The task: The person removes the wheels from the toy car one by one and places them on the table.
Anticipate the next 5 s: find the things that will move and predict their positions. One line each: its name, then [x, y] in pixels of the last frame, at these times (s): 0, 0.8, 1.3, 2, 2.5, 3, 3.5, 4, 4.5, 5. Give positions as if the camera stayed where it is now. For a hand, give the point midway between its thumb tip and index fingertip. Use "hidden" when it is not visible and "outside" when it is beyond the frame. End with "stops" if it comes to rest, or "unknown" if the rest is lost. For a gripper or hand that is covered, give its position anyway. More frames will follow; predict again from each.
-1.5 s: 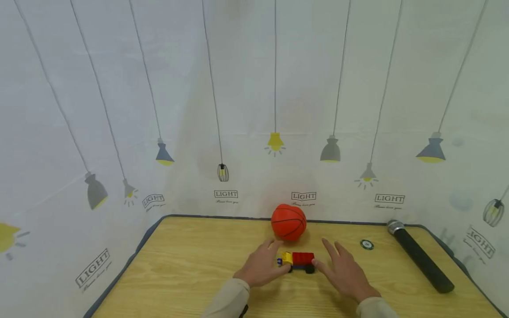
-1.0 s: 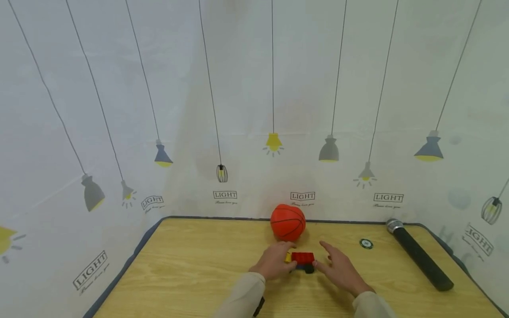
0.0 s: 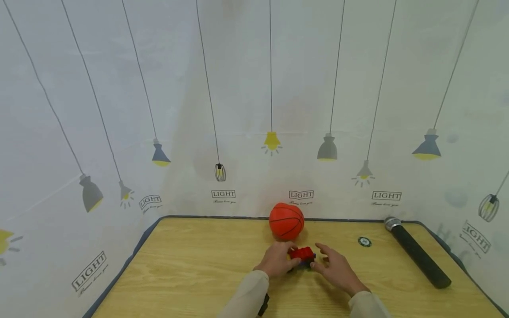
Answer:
red, yellow and blue toy truck: [301, 257] [294, 258] [296, 260] [297, 269] [297, 268] [296, 269] [293, 271] [289, 268] stops
small black toy wheel: [309, 264] [303, 249] [306, 250] [303, 253] [303, 251] [303, 252] [302, 254] [301, 251] stops
small black toy wheel: hidden [289, 267] [292, 272] [299, 279] [300, 276] [298, 278] [294, 281] [292, 276] stops
right hand: [310, 248] [301, 242] [301, 241] [297, 244] [295, 242] [295, 247] [293, 251] [292, 246] [295, 244] [299, 244]

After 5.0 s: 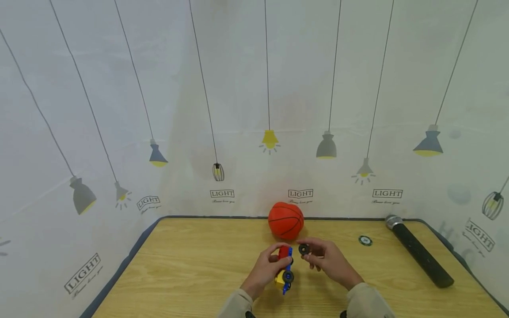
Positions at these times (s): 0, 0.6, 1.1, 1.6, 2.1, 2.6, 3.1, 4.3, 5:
small black toy wheel: [304, 250] [306, 257] [314, 256] [318, 256] [323, 253] [324, 253] [324, 252] hidden hidden
right hand: [298, 244] [301, 251] [309, 252] [313, 253] [319, 250] [319, 249] [320, 248] [308, 238] [292, 247]

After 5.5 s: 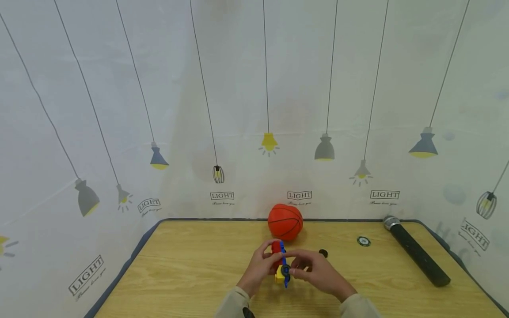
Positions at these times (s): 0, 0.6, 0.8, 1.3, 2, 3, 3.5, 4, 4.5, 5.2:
small black toy wheel: [285, 270] [286, 269] [286, 269] [287, 269] [289, 272] [287, 274] [285, 276] [284, 277] [286, 273] [312, 259]
right hand: [284, 257] [284, 260] [283, 261] [282, 263] [280, 266] [278, 271] [274, 272] [274, 275] [278, 267] [300, 254]

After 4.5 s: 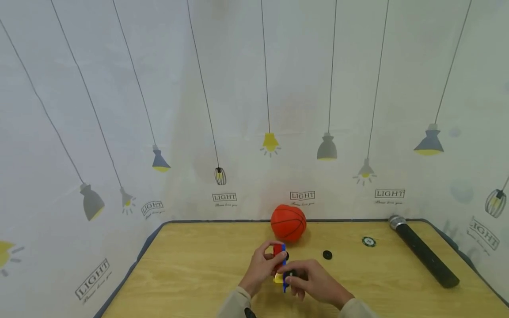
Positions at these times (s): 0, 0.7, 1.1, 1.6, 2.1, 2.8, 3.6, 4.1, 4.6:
small black toy wheel: [289, 275] [315, 261] [327, 254] [336, 250] [337, 250] [339, 252] stops
left hand: [284, 243] [281, 243] [278, 241] [274, 240] [273, 242] stops
right hand: [281, 269] [303, 256] [316, 248] [327, 243] [331, 243] [337, 243] stops

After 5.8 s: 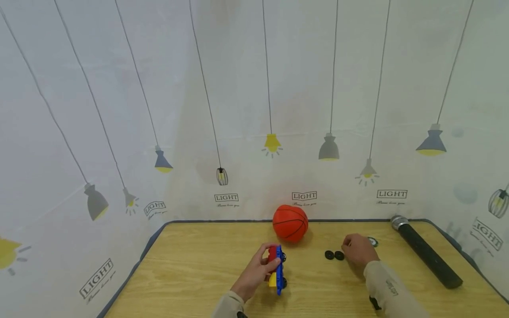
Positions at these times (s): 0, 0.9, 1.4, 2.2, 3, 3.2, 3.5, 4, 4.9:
left hand: [278, 245] [276, 243] [276, 243] [276, 244] [280, 247] [281, 247] [282, 248] [282, 248] [286, 254]
right hand: [339, 243] [333, 238] [328, 237] [322, 237] [313, 241] [311, 241] [309, 240] [305, 244] [293, 257]

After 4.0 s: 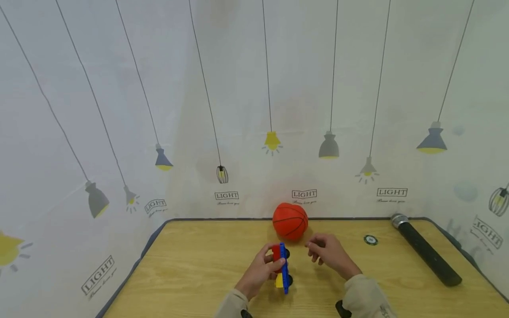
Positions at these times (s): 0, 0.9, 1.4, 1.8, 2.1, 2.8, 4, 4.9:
left hand: [282, 246] [285, 251] [285, 250] [285, 250] [284, 250] [289, 257] [286, 242] [285, 241]
right hand: [304, 242] [292, 255] [291, 251] [289, 248] [289, 248] [291, 251] [285, 262] [290, 242]

